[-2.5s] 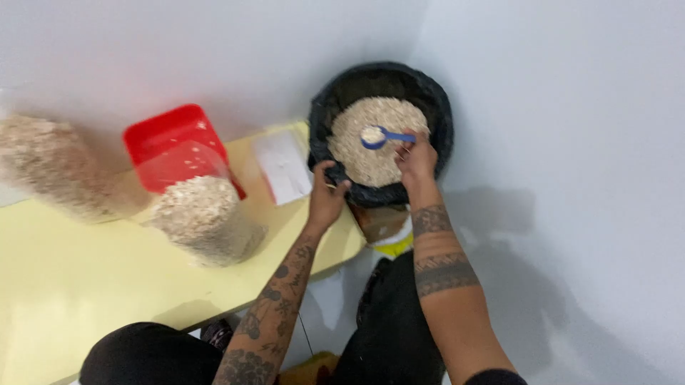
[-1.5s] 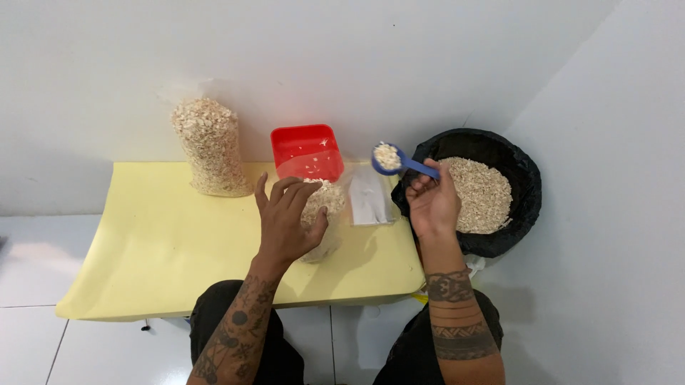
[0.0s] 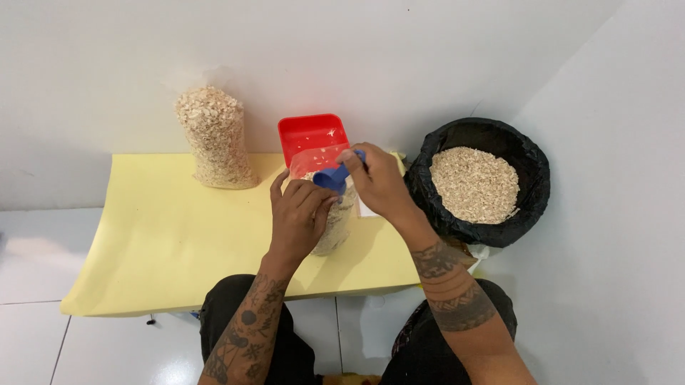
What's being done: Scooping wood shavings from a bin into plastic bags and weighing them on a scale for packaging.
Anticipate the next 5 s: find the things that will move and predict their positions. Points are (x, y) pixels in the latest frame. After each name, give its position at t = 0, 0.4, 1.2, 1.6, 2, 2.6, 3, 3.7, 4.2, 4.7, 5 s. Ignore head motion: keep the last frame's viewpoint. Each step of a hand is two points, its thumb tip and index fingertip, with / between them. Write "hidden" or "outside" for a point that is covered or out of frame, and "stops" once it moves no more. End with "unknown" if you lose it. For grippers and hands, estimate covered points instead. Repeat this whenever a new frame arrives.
blue plastic scoop: (336, 175) (338, 180) (419, 156) (463, 197) (444, 205) stops
clear bag of wood shavings: (330, 216) (329, 213) (322, 206) (322, 206) (322, 206) (322, 206) (319, 209) (322, 205) (330, 96) (315, 104) (307, 104)
left hand: (336, 197)/(334, 196) (335, 195)/(333, 195) (381, 244)/(381, 223) (399, 285)/(407, 266) (383, 278)/(391, 258) (282, 233)/(275, 199) (298, 258)/(279, 205) (329, 253)/(298, 223) (338, 149)/(302, 92) (329, 133)/(293, 106) (323, 137)/(285, 103)
right hand: (342, 151)/(342, 161) (338, 160)/(341, 172) (464, 162)/(447, 161) (471, 192)/(469, 190) (430, 204)/(447, 197) (359, 250)/(362, 211) (326, 257)/(337, 206) (335, 257)/(344, 197) (319, 158)/(353, 114) (312, 159)/(350, 120) (307, 160)/(342, 122)

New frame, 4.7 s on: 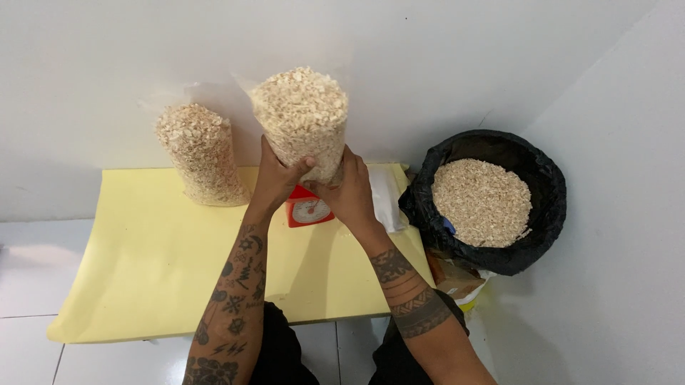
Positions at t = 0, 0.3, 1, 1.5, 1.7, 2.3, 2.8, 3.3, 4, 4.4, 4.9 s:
clear bag of wood shavings: (304, 124) (295, 124) (313, 127) (316, 129) (319, 129) (318, 128) (319, 127) (320, 126) (321, 120) (330, 106) (333, 181)
left hand: (319, 157)/(282, 125) (313, 161)/(272, 122) (317, 158)/(284, 127) (296, 153)/(285, 133) (295, 152)/(286, 132) (290, 151)/(280, 130) (287, 153)/(269, 131) (282, 153)/(263, 141) (284, 151)/(282, 136) (288, 155)/(271, 119) (311, 256)/(268, 207)
right hand: (301, 183)/(343, 139) (296, 184)/(335, 141) (300, 186)/(346, 136) (312, 176)/(353, 129) (316, 176)/(360, 126) (321, 175)/(365, 127) (317, 181)/(361, 130) (300, 185)/(346, 139) (308, 175)/(327, 139) (317, 172)/(336, 136) (333, 253)/(344, 197)

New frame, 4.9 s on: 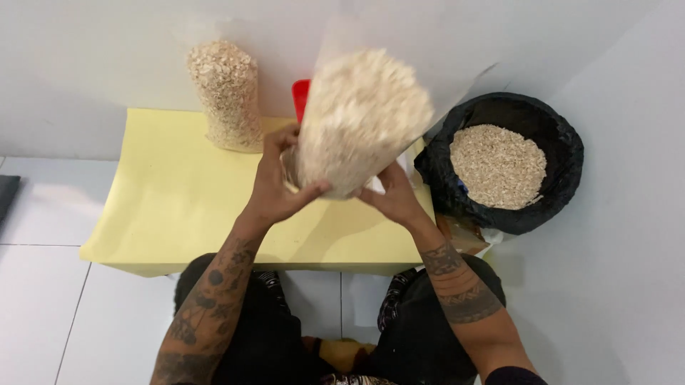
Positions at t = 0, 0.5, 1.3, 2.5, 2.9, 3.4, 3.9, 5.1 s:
blue plastic scoop: (462, 187) (462, 187) (462, 187) (464, 187) (499, 170) (461, 167) (460, 178) (498, 166)
clear bag of wood shavings: (356, 125) (331, 192) (332, 178) stops
left hand: (333, 188)/(295, 138) (337, 235)/(313, 188) (343, 214)/(309, 169) (457, 172)/(455, 163) (456, 182)/(450, 170) (445, 195)/(441, 183) (444, 185)/(441, 174) (444, 181)/(441, 169)
right hand: (350, 195)/(365, 143) (350, 233)/(351, 192) (342, 215)/(346, 178) (472, 194)/(471, 192) (502, 181)/(505, 177) (467, 184)/(468, 181) (477, 180)/(474, 187) (513, 175)/(507, 169)

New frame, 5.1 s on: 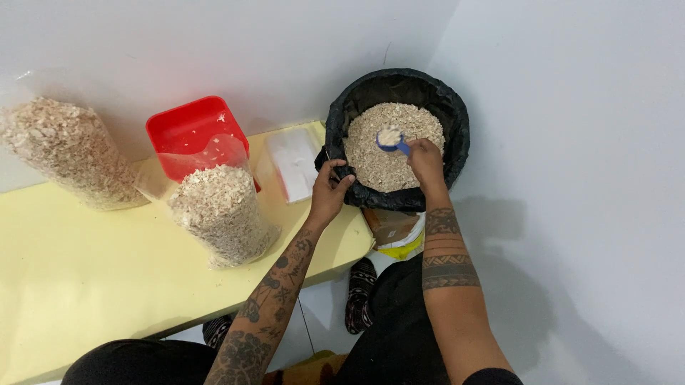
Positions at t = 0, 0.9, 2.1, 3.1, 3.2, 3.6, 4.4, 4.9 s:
blue plastic scoop: (398, 143) (405, 126) (180, 162) (170, 213) (178, 214) (183, 212) (170, 185) (271, 132)
left hand: (348, 175)/(342, 163) (351, 180)/(342, 164) (171, 218)/(173, 200) (238, 252)/(128, 200) (247, 250)/(160, 195) (250, 238)/(173, 193) (230, 214)/(147, 191) (272, 228)/(255, 227)
right hand: (413, 149)/(407, 144) (427, 133)/(423, 138) (229, 152)/(227, 152) (194, 173)/(220, 200) (197, 175)/(223, 199) (193, 183)/(218, 198) (223, 175)/(214, 175) (314, 124)/(301, 125)

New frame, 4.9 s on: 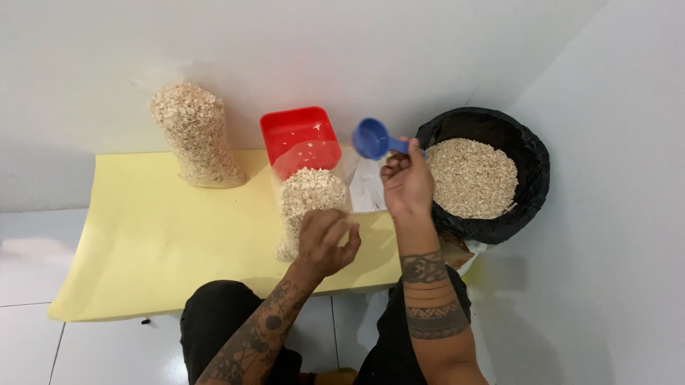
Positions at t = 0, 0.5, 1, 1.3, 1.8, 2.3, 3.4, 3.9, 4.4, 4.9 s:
blue plastic scoop: (385, 142) (496, 153) (484, 173) (484, 179) (480, 183) (451, 194) (450, 184) (455, 187) (477, 173) (487, 173)
left hand: (360, 227)/(351, 222) (374, 238)/(380, 221) (430, 197)/(421, 178) (428, 193)/(421, 176) (420, 204)/(414, 188) (418, 202)/(413, 188) (418, 206)/(413, 192) (417, 205)/(412, 192) (416, 200)/(412, 188) (415, 200)/(409, 186)
right hand: (415, 142)/(402, 141) (525, 163)/(511, 160) (495, 173)/(491, 168) (485, 179)/(485, 174) (481, 193)/(475, 185) (460, 191)/(459, 188) (453, 188)/(453, 185) (472, 185)/(467, 189) (502, 181)/(491, 178) (519, 175)/(505, 173)

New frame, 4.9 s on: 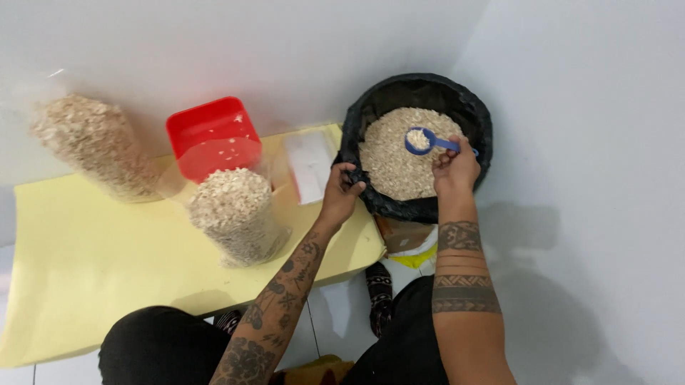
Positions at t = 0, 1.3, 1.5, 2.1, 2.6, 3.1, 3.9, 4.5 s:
blue plastic scoop: (431, 142) (292, 142) (263, 153) (247, 182) (246, 201) (228, 208) (229, 190) (306, 144)
left hand: (360, 183)/(353, 168) (217, 222)/(208, 198) (219, 218)/(222, 214) (215, 221)/(217, 218) (226, 224)/(229, 223) (217, 224)/(221, 223) (211, 220)/(212, 213) (249, 232)/(235, 220)
right hand: (463, 139)/(450, 139) (329, 136)/(318, 130) (293, 152)/(288, 142) (262, 177)/(261, 166) (260, 192)/(263, 188) (245, 203)/(240, 197) (259, 205)/(247, 189) (347, 157)/(329, 141)

